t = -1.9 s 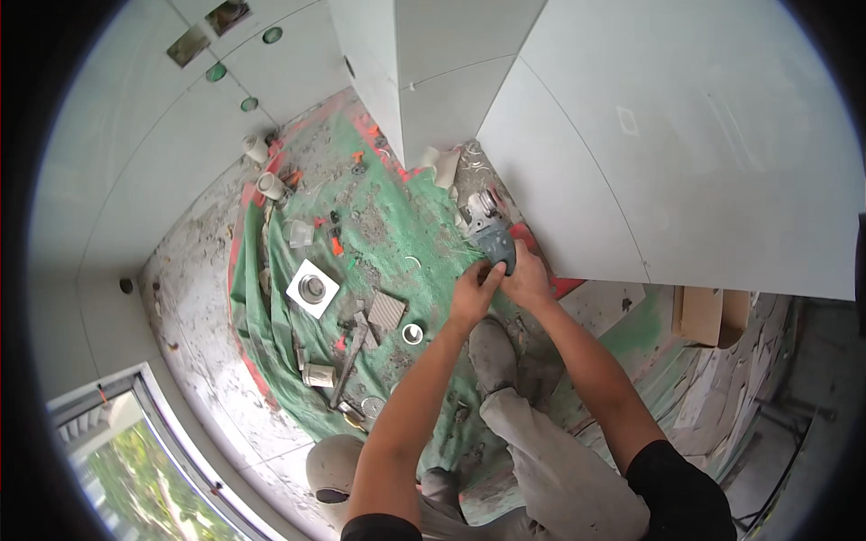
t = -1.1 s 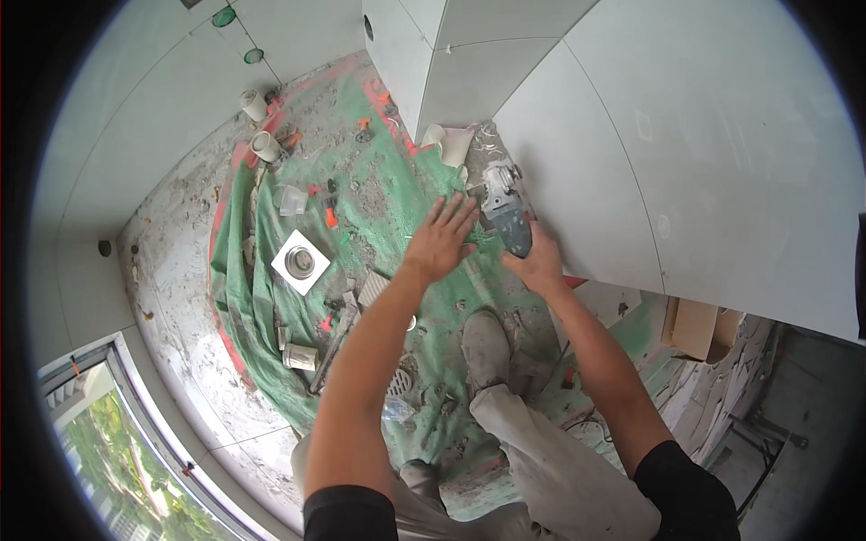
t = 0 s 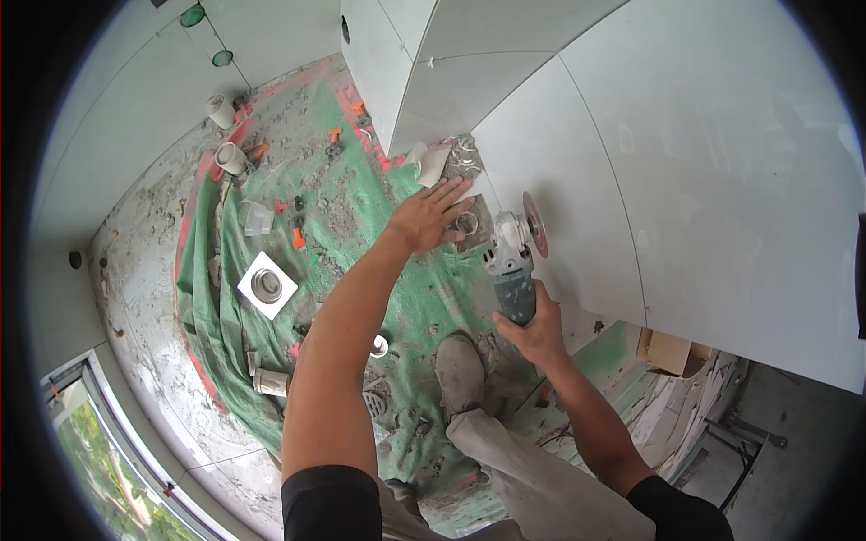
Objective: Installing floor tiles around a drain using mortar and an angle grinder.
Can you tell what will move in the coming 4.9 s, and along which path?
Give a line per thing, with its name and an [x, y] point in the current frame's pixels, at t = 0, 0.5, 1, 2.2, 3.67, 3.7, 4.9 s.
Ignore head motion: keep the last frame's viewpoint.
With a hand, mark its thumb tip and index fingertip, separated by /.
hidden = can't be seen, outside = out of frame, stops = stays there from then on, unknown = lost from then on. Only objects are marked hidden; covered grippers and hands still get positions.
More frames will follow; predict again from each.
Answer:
angle grinder: [513, 270] [519, 283] [476, 232] [474, 230] [539, 347] [537, 346] [529, 350]
left hand: [464, 237]/[469, 192] [453, 206]/[453, 178] [421, 291]/[422, 251] unknown
right hand: [498, 313]/[518, 293] [501, 325]/[524, 301] [475, 271]/[491, 245] [473, 269]/[490, 245] [521, 389]/[542, 363] [520, 390]/[540, 364] [512, 392]/[534, 366]

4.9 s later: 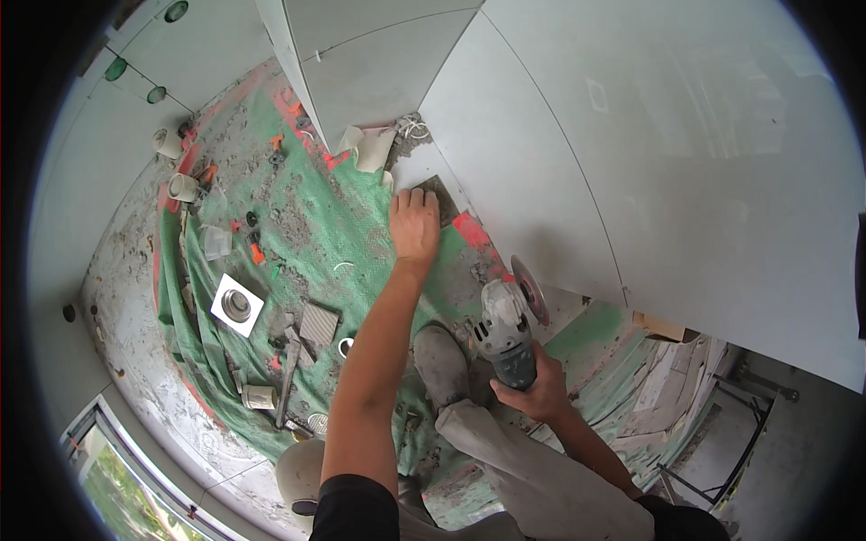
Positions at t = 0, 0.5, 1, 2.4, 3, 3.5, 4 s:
angle grinder: [507, 338] [510, 342] [504, 346] [492, 345] [494, 348] [472, 306] [466, 279]
left hand: [433, 204]/[430, 202] [442, 205]/[442, 198] [422, 174]/[428, 160] [414, 172]/[412, 157] [401, 167]/[407, 152] [408, 311]/[409, 318] [481, 308]/[476, 311]
right hand: [494, 385]/[515, 355] [496, 388]/[516, 356] [493, 390]/[513, 359] [484, 392]/[502, 362] [485, 394]/[502, 364] [467, 364]/[474, 335] [469, 339]/[474, 311]

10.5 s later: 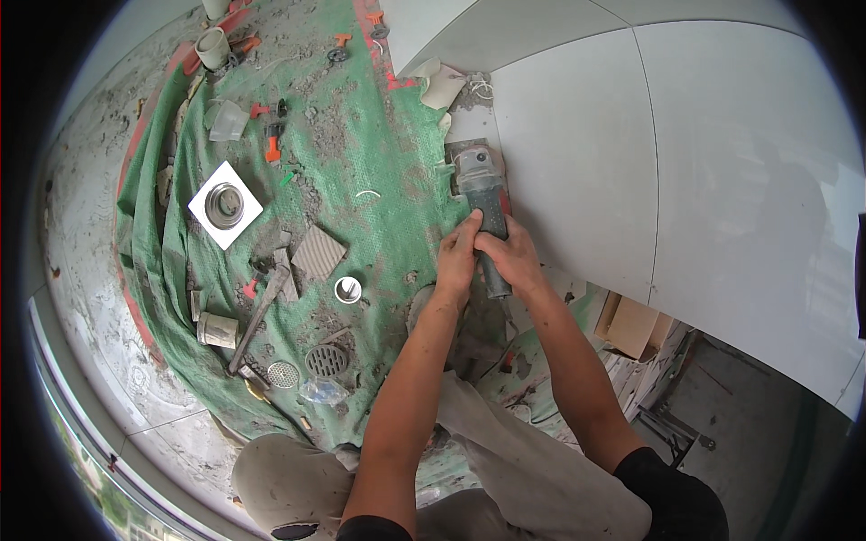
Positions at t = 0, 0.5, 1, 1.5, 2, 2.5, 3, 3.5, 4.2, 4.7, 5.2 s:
angle grinder: [483, 199] [485, 198] [488, 200] [488, 197] [484, 196] [485, 199] [490, 198] [492, 198] [441, 188] [452, 195] [488, 208]
left hand: [473, 211]/[486, 233] [474, 211]/[488, 231] [474, 215]/[489, 233] [476, 210]/[490, 231] [473, 210]/[486, 233] [476, 213]/[488, 226] [477, 210]/[491, 230] [480, 216]/[494, 239] [454, 231]/[443, 230] [446, 218]/[438, 224] [481, 233]/[481, 230]
right hand: [478, 233]/[480, 227] [478, 233]/[481, 224] [478, 242]/[482, 235] [480, 235]/[482, 227] [477, 234]/[481, 226] [478, 235]/[482, 229] [481, 234]/[484, 229] [484, 242]/[490, 232] [413, 251]/[424, 234] [423, 237]/[428, 238] [486, 252]/[482, 238]

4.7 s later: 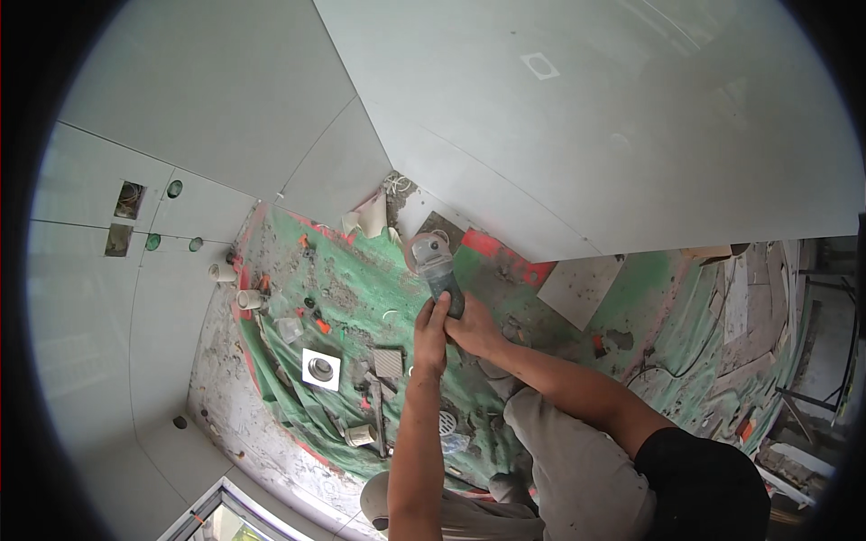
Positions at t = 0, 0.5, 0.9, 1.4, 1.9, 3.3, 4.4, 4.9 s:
angle grinder: [438, 273] [470, 260] [477, 259] [468, 255] [469, 249] [465, 249] [475, 259] [466, 252]
left hand: [439, 295]/[448, 296] [476, 283]/[485, 274] [492, 275]/[507, 276] [475, 270]/[502, 273] [476, 264]/[502, 268] [477, 265]/[504, 270] [469, 279]/[497, 272] [468, 269]/[497, 270]
right hand: [436, 316]/[452, 308] [482, 297]/[483, 282] [501, 293]/[501, 289] [487, 283]/[491, 286] [486, 276]/[491, 279] [487, 278]/[491, 280] [493, 297]/[500, 281] [481, 288]/[493, 278]

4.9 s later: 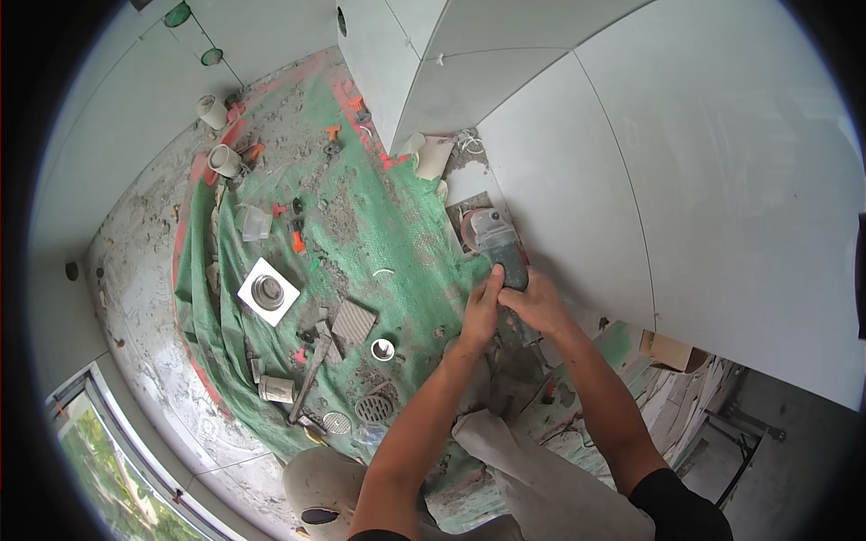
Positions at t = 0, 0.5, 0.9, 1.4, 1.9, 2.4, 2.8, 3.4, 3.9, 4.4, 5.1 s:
angle grinder: [499, 249] [491, 250] [490, 253] [491, 250] [489, 249] [492, 247] [490, 245] [522, 288] [516, 299] [459, 261] [449, 247]
left hand: [495, 268]/[515, 282] [482, 273]/[505, 281] [479, 275]/[501, 283] [481, 269]/[504, 281] [481, 267]/[503, 278] [479, 266]/[505, 280] [479, 263]/[505, 276] [522, 314]/[533, 321] [523, 335]/[515, 336] [469, 301]/[456, 301] [465, 305]/[461, 292]
right hand: [500, 293]/[508, 288] [492, 298]/[513, 285] [489, 301]/[511, 289] [493, 294]/[511, 288] [491, 293]/[510, 285] [492, 290]/[511, 283] [491, 291]/[511, 283] [518, 339]/[530, 320] [497, 348]/[506, 321] [437, 315]/[443, 297] [455, 328]/[485, 300]

